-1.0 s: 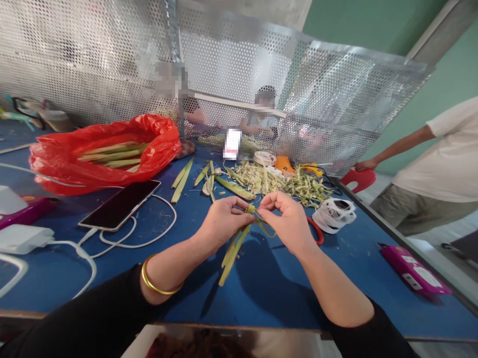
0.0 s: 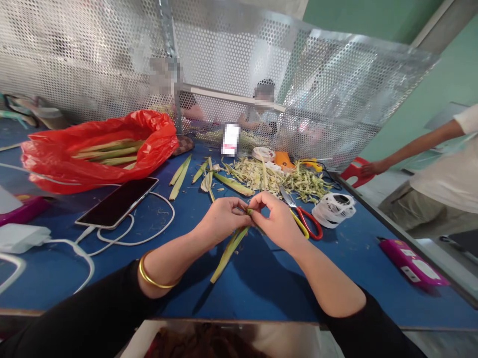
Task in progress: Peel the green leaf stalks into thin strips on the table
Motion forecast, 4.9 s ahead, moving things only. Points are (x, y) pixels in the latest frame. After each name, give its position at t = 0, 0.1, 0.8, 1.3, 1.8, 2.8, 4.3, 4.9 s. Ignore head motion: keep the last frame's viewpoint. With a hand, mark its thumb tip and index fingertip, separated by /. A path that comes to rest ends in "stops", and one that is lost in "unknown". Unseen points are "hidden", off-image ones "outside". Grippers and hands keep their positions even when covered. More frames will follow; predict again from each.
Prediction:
green leaf stalk split into strips: (245, 221) (245, 221) (248, 220) (249, 217) (247, 215) (247, 223) (262, 226) (252, 214)
left hand: (254, 222)/(252, 216) (255, 221)/(252, 216) (256, 223)/(252, 219) (257, 219)/(253, 216) (256, 214)/(250, 213) (251, 223)/(252, 221) (267, 232)/(260, 236) (261, 209)/(261, 224)
right hand: (254, 212)/(252, 210) (255, 211)/(253, 210) (253, 212)/(253, 212) (253, 208)/(256, 210) (254, 206)/(253, 211) (247, 211)/(252, 214) (285, 179)/(283, 184) (254, 200)/(255, 211)

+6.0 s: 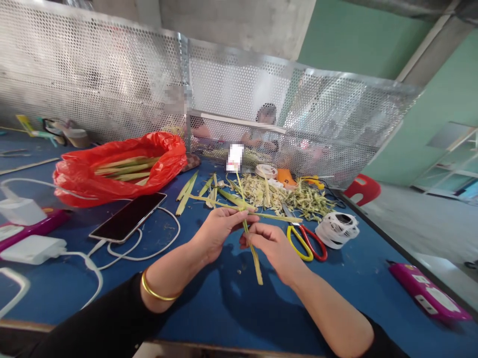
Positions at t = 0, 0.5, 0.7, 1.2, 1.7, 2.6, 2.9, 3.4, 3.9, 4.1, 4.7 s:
green leaf stalk split into strips: (244, 214) (246, 219) (240, 214) (243, 215) (243, 214) (252, 222) (256, 228) (259, 251) (264, 251) (263, 245) (262, 254)
left hand: (252, 213)/(257, 220) (252, 216)/(255, 217) (246, 211)/(248, 212) (251, 216)/(249, 219) (248, 213)/(246, 218) (257, 217)/(260, 231) (262, 226)/(259, 239) (276, 249)/(273, 269) (275, 242)/(277, 265) (270, 230)/(270, 252) (270, 251)/(260, 265)
right hand: (246, 235)/(247, 246) (240, 235)/(239, 249) (250, 222)/(249, 234) (264, 215)/(260, 219) (275, 207)/(274, 212) (267, 210)/(264, 221) (266, 212)/(263, 222) (253, 231)/(253, 237) (263, 217)/(265, 225) (264, 214)/(269, 224) (260, 219)/(264, 229)

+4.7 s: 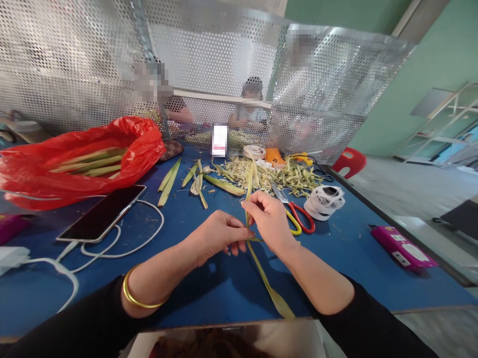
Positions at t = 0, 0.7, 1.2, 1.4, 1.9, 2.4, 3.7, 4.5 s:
green leaf stalk split into strips: (247, 237) (240, 212) (242, 215) (232, 197) (232, 199) (237, 202) (230, 198) (228, 197)
left hand: (256, 233)/(247, 247) (245, 207)/(247, 216) (246, 213)/(248, 218) (234, 195)/(240, 200) (235, 197)/(235, 197) (238, 200)/(243, 204) (234, 195)/(234, 198) (229, 191)/(235, 197)
right hand: (244, 201)/(248, 211) (246, 197)/(249, 208) (250, 195)/(253, 204) (258, 192)/(257, 198) (232, 219)/(237, 234) (243, 205)/(241, 209) (239, 206)/(238, 212) (240, 206)/(244, 220)

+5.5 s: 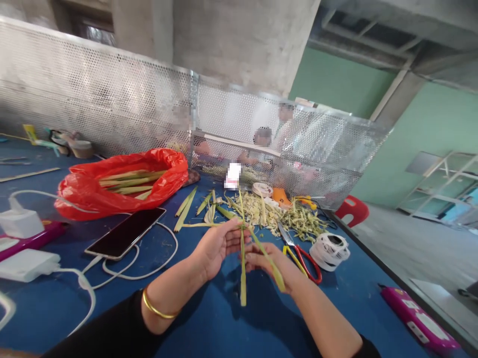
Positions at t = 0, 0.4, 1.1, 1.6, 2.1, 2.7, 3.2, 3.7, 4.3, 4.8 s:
green leaf stalk split into strips: (243, 226) (243, 230) (244, 232) (245, 234) (250, 251) (245, 252) (244, 253) (242, 235) (241, 228) (253, 231)
left hand: (242, 222)/(248, 227) (247, 232)/(244, 229) (248, 229)/(246, 232) (253, 235)/(248, 239) (260, 250)/(255, 255) (252, 262)/(254, 272) (250, 270)/(257, 275) (248, 232)/(244, 236) (239, 222)/(245, 229) (241, 221)/(244, 227)
right hand: (246, 253)/(243, 254) (241, 265)/(246, 276) (253, 243)/(250, 256) (254, 237)/(253, 248) (257, 234)/(262, 242) (252, 244)/(249, 253) (250, 247)/(247, 255) (248, 242)/(253, 252) (260, 237)/(258, 235) (255, 239)/(258, 252)

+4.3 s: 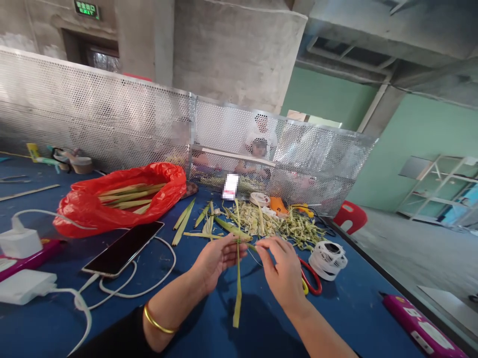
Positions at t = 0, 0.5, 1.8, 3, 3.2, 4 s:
green leaf stalk split into strips: (238, 240) (250, 242) (239, 245) (254, 290) (245, 265) (236, 255)
left hand: (236, 234)/(243, 241) (239, 233)/(242, 239) (244, 240)/(244, 243) (268, 284)/(260, 294) (251, 253)/(251, 266) (246, 252)/(247, 251)
right hand: (258, 248)/(256, 246) (253, 250)/(256, 264) (252, 257)/(248, 263) (256, 252)/(257, 259) (253, 268)/(247, 271) (236, 297)/(235, 282)

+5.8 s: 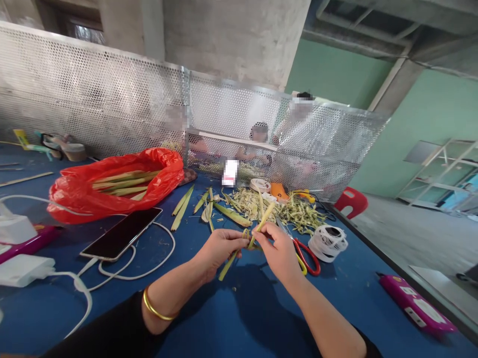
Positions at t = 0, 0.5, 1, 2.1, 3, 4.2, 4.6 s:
green leaf stalk split into strips: (247, 238) (246, 236) (243, 236) (245, 237) (250, 241) (259, 263) (257, 265)
left hand: (250, 242)/(252, 245) (252, 238)/(254, 235) (247, 235)/(245, 234) (248, 235)/(244, 236) (248, 242)/(248, 242) (266, 258)/(260, 270) (267, 265)/(260, 274)
right hand: (256, 232)/(259, 243) (252, 240)/(251, 243) (262, 245)/(252, 238) (270, 224)/(264, 228) (252, 239)/(256, 251) (262, 225)/(265, 236) (254, 234)/(256, 244)

